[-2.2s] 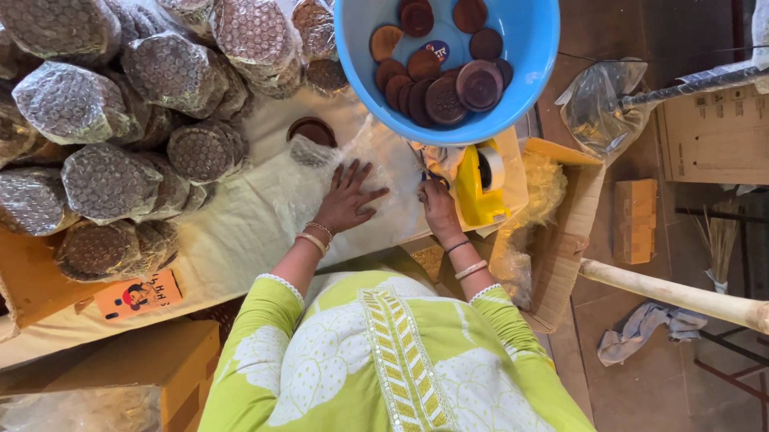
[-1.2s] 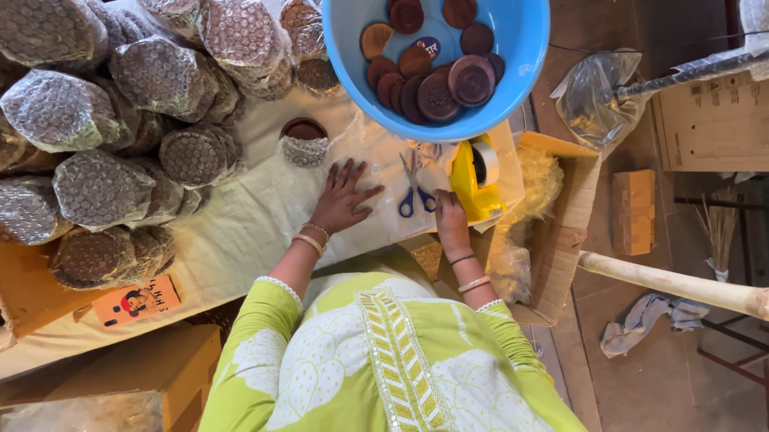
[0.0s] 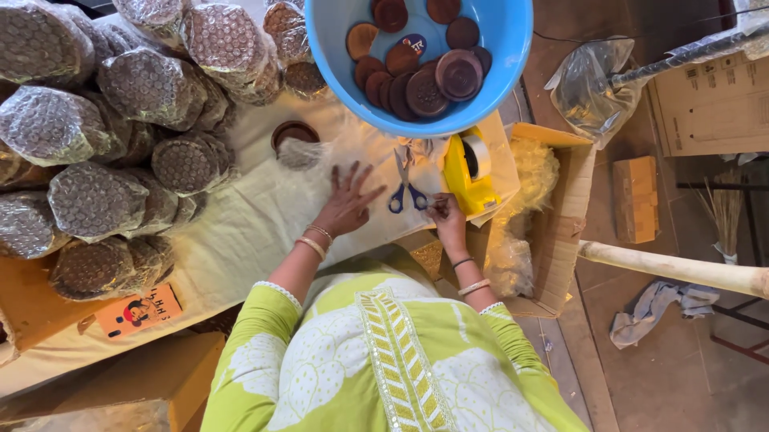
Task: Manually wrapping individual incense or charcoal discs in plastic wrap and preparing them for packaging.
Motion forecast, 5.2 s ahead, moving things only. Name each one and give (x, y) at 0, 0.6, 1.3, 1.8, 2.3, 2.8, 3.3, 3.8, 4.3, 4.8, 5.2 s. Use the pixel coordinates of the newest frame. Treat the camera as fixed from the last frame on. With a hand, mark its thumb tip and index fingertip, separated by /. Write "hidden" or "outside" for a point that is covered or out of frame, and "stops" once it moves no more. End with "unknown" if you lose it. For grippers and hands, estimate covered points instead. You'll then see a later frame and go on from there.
left hand: (365, 211)/(385, 186) (381, 209)/(410, 195) (381, 213)/(408, 197) (371, 217)/(402, 200) (371, 213)/(401, 198) (375, 209)/(403, 193) (379, 207)/(413, 192) (383, 207)/(412, 191) (381, 210)/(413, 192) (381, 213)/(415, 194) (407, 206)/(420, 193)
right hand: (429, 208)/(433, 197) (438, 209)/(443, 199) (443, 206)/(437, 198) (424, 199)/(425, 196) (428, 202)/(429, 201) (441, 202)/(438, 202) (431, 204)/(432, 198) (428, 209)/(428, 204) (449, 209)/(442, 205) (433, 200)/(436, 199) (431, 200)/(434, 200)

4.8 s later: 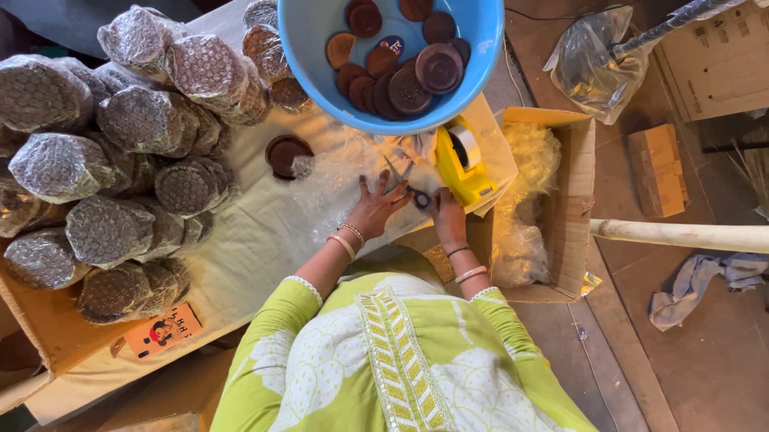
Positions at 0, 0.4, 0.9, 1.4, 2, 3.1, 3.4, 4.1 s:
clear bubble wrap sheet: (346, 192) (350, 195) (345, 195) (331, 198) (325, 201) (321, 200) (317, 202) (324, 217)
left hand: (382, 215)/(413, 193) (406, 205)/(417, 192) (404, 206)/(412, 194) (362, 205)/(362, 191) (337, 224)/(342, 209) (326, 238)/(327, 219) (323, 242)/(324, 223) (321, 243)/(321, 234)
right hand: (433, 197)/(436, 196) (432, 197)/(435, 197) (439, 211)/(444, 209) (493, 243)/(497, 230) (494, 244)/(493, 236) (494, 229)/(498, 220) (524, 220)/(527, 214) (355, 226)/(348, 223)

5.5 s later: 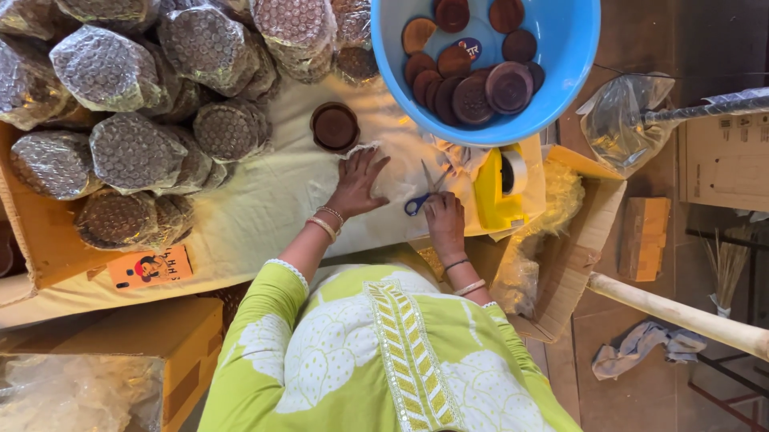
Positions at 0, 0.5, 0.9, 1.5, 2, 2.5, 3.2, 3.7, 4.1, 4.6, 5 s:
blue-handled scissors: (429, 192) (433, 210) (433, 214) (438, 210) (416, 236) (406, 222) (405, 212) (405, 205) (396, 191) stops
left hand: (386, 203)/(387, 159) (386, 201)/(380, 151) (387, 201)/(382, 151) (387, 202)/(382, 153) (387, 202)/(381, 152) (386, 203)/(381, 154) (387, 205)/(382, 155) (384, 208)/(381, 164) (385, 213)/(382, 175) (381, 192)/(375, 160) (383, 195)/(376, 162)
right hand: (423, 209)/(430, 198) (422, 228)/(434, 197) (425, 230)/(435, 201) (436, 229)/(447, 205) (414, 252)/(415, 236) (404, 237)/(407, 222) (401, 225)/(403, 215) (402, 218)/(406, 210) (398, 208)/(403, 194) (393, 212)/(402, 200) (389, 206)/(401, 191)

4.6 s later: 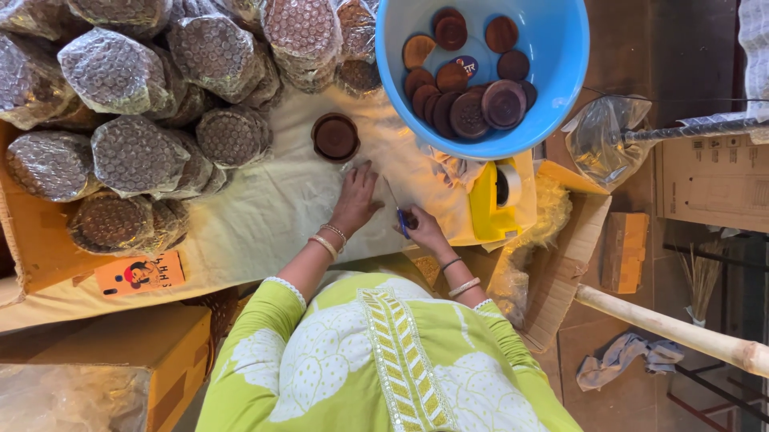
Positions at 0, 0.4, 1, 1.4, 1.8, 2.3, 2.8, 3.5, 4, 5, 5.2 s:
blue-handled scissors: (398, 210) (396, 205) (390, 196) (389, 188) (401, 171) (403, 183) (404, 187) stops
clear bubble wrap sheet: (364, 196) (364, 194) (361, 192) (358, 194) (356, 196) (355, 201) (350, 203) (351, 204) (344, 208) stops
right hand: (393, 226)/(401, 214) (390, 220)/(401, 206) (383, 209)/(396, 196) (386, 201)/(395, 188) (394, 188)/(407, 175) (417, 183)/(411, 170) (370, 130)/(363, 111) (380, 128)/(375, 123) (439, 190)/(435, 175) (490, 247)/(479, 249) (484, 263)/(487, 254)

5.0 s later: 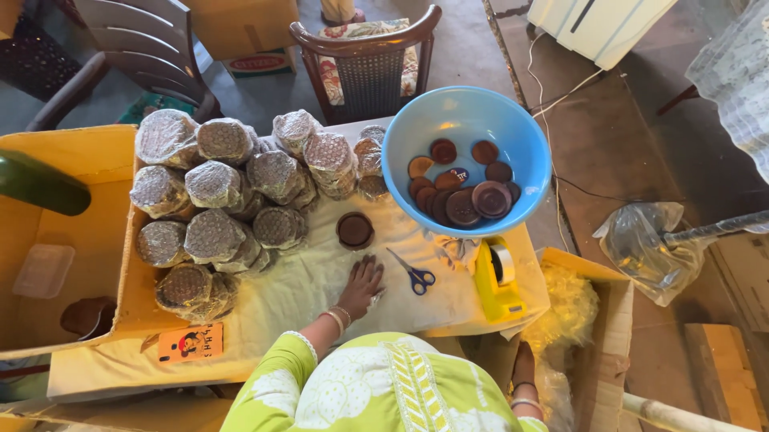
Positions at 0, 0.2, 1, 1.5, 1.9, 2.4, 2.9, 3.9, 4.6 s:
clear bubble wrap sheet: (361, 288) (361, 288) (361, 288) (361, 288) (373, 296) (360, 290) (361, 279) (352, 277) (353, 270)
left hand: (383, 288)/(382, 264) (384, 288)/(381, 264) (383, 290)/(381, 265) (381, 292)/(377, 265) (374, 299)/(375, 270) (344, 301)/(337, 271) (344, 291)/(337, 263) (331, 286)/(344, 265) (338, 287)/(348, 267)
right hand: (519, 340)/(509, 343) (514, 356)/(516, 347) (515, 357)/(520, 347) (485, 325)/(487, 321) (378, 305)/(377, 278) (379, 300)/(375, 277) (384, 267)/(389, 251) (338, 231)/(354, 205) (347, 241)/(356, 220)

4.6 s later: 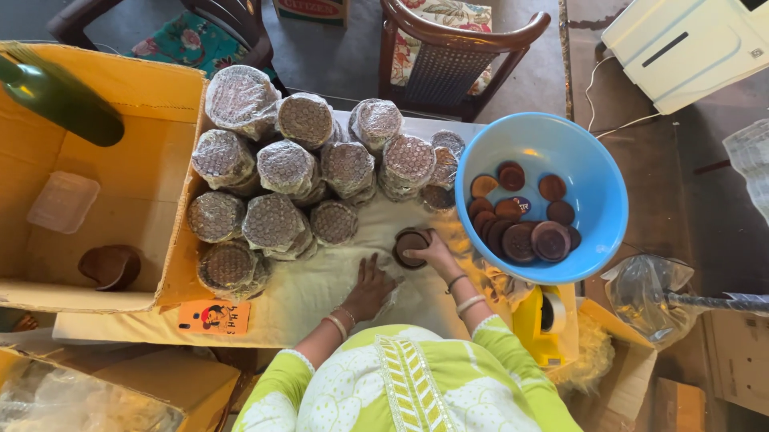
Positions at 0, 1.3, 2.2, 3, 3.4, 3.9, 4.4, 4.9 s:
clear bubble wrap sheet: (399, 278) (399, 266) (404, 266) (412, 270) (415, 272) (414, 273) (415, 267) (405, 266)
round brown clay disc: (412, 248) (405, 249) (402, 266) stops
left hand: (387, 297)/(400, 279) (401, 319)/(413, 305) (397, 317)/(403, 306) (395, 285)/(405, 274) stops
right hand: (405, 253)/(416, 230) (405, 258)/(410, 239) (420, 287)/(408, 269) (421, 282)/(423, 277) (441, 297)/(436, 297) (428, 297)/(430, 294) (437, 287)/(438, 281) (404, 256)/(413, 248)

